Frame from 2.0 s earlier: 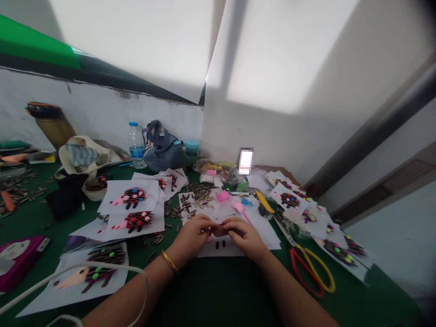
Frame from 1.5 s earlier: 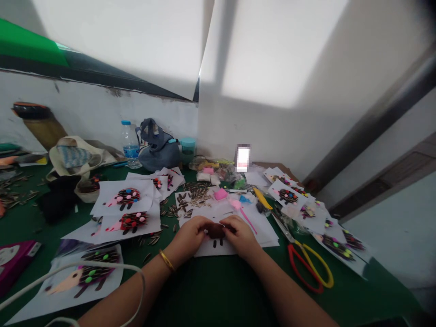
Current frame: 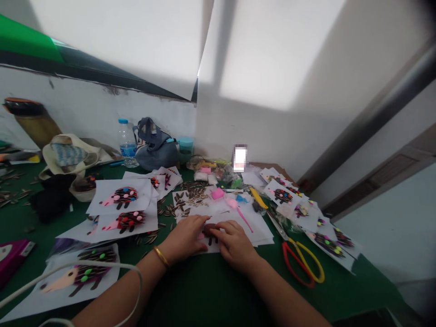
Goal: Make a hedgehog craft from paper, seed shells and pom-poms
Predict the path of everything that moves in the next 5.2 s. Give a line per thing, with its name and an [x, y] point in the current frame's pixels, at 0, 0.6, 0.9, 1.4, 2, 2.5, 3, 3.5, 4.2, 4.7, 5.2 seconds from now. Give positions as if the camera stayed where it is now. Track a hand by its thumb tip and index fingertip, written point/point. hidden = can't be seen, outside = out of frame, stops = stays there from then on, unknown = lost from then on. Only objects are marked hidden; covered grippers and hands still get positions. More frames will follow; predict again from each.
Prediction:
right hand: [222, 242]/[209, 231] [215, 247]/[204, 234] [217, 246]/[205, 233] [215, 247]/[204, 235] [220, 243]/[210, 237] [224, 241]/[215, 236] [228, 232]/[220, 225] [218, 231]/[206, 226] [214, 235]/[204, 232] stops

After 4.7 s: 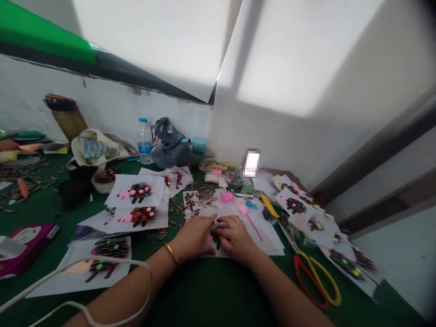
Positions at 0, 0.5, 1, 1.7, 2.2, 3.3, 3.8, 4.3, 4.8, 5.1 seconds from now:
left hand: [213, 252]/[218, 216] [213, 253]/[217, 216] [213, 252]/[217, 216] [213, 254]/[219, 228] stops
right hand: [221, 238]/[212, 233] [222, 237]/[212, 230] [221, 237]/[212, 229] [232, 233]/[221, 227] [237, 238]/[225, 229] [241, 255]/[227, 243] [236, 254]/[224, 240] [232, 253]/[220, 242] [228, 253]/[216, 242] [223, 254]/[213, 243]

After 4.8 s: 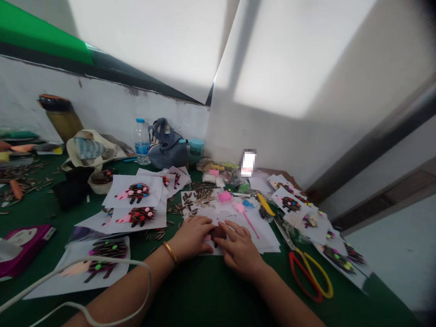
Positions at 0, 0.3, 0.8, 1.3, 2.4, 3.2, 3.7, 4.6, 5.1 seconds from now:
left hand: [210, 252]/[217, 228] [210, 252]/[216, 228] [211, 252]/[217, 228] [210, 251]/[216, 215] [210, 251]/[215, 215] [210, 253]/[217, 227] [213, 251]/[217, 227] [216, 251]/[218, 223] [229, 261]/[230, 233]
right hand: [226, 251]/[214, 241] [221, 252]/[211, 242] [220, 252]/[210, 239] [221, 248]/[211, 235] [222, 238]/[212, 229] [228, 232]/[218, 225] [231, 235]/[221, 228] [232, 233]/[224, 222] [232, 234]/[224, 223]

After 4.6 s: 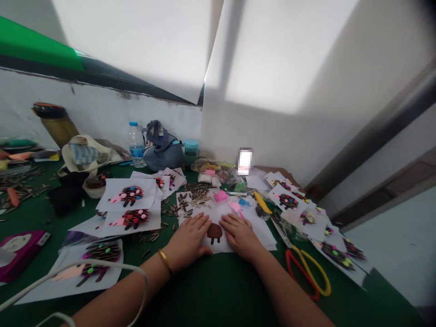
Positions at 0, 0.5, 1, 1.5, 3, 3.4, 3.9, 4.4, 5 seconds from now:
white paper sheet with hedgehog head and legs: [218, 243] [218, 243] [218, 243] [218, 243] [218, 243] [218, 243] [214, 234] stops
pink sculpting tool: [244, 218] [244, 218] [244, 218] [244, 218] [244, 218] [244, 218] [241, 216] [243, 219] [229, 240]
left hand: [210, 252]/[213, 223] [223, 262]/[224, 233] [217, 257]/[221, 229] [207, 252]/[211, 222] [208, 252]/[212, 223] [208, 251]/[211, 220] [210, 246]/[211, 219] [202, 240]/[212, 227] [204, 240]/[211, 226]
right hand: [227, 233]/[219, 222] [227, 234]/[219, 223] [227, 242]/[218, 234] [227, 243]/[220, 234] [213, 249]/[206, 236] [212, 246]/[207, 229] [246, 223]/[245, 218] [249, 226]/[246, 223] [235, 238]/[228, 230]

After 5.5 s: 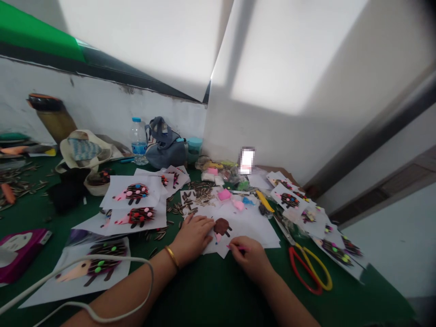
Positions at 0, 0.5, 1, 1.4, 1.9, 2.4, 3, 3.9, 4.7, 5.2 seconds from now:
white paper sheet with hedgehog head and legs: [222, 231] [222, 231] [222, 231] [222, 231] [222, 231] [222, 231] [222, 231] [222, 231] [222, 235] [218, 240]
pink sculpting tool: [238, 247] [231, 245] [230, 247] [228, 254] [228, 253] [228, 255] [227, 255] hidden [259, 229] [259, 229]
left hand: [212, 237]/[217, 225] [212, 238]/[218, 225] [211, 238]/[217, 225] [211, 238]/[217, 225] [211, 238]/[217, 225] [211, 238]/[217, 225] [211, 238]/[218, 226] [211, 235]/[213, 227] [208, 228]/[211, 229] [206, 230]/[211, 230]
right hand: [233, 244]/[230, 250] [227, 242]/[225, 245] [226, 243]/[225, 247] [230, 252]/[228, 254] [227, 249]/[226, 252] [226, 248]/[226, 252] [227, 250]/[227, 253] [263, 230]/[255, 218] [238, 238]/[234, 231] [223, 227]/[214, 225]

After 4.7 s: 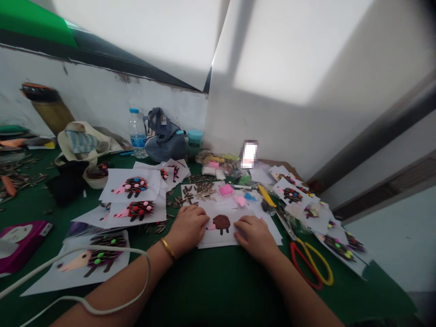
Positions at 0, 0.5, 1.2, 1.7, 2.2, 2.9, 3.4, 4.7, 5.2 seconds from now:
left hand: [207, 223]/[210, 223] [205, 224]/[210, 224] [204, 225]/[209, 227] [204, 225]/[209, 226] [206, 226]/[211, 229] [206, 226]/[211, 228] [205, 225]/[210, 228] [212, 243]/[219, 220] [211, 242]/[219, 220]
right hand: [238, 233]/[234, 226] [223, 221]/[214, 219] [220, 225]/[212, 224] [222, 226]/[211, 222] [223, 225]/[211, 222] [231, 224]/[217, 216] [220, 235]/[214, 215] [225, 233]/[221, 215] [221, 237]/[218, 215]

